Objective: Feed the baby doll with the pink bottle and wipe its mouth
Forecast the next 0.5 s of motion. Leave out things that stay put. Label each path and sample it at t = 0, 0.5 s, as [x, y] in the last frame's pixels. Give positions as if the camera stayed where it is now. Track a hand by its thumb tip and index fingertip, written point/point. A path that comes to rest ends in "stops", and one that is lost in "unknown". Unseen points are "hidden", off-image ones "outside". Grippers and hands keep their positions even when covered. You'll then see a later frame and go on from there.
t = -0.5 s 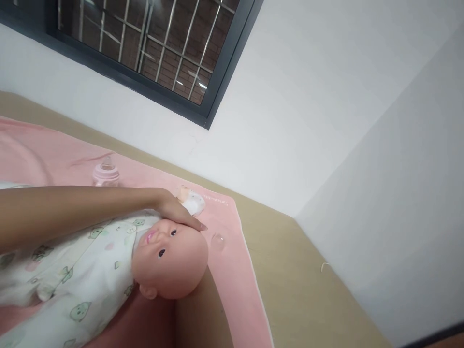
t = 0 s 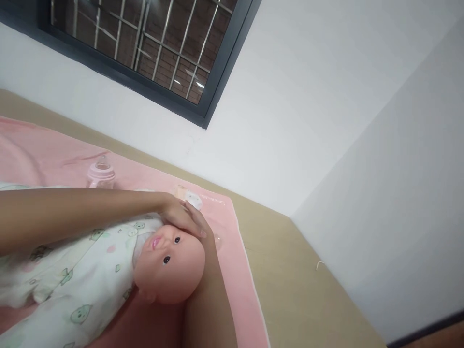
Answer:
left hand: [207, 237]/[194, 244] [197, 221]/[193, 222]

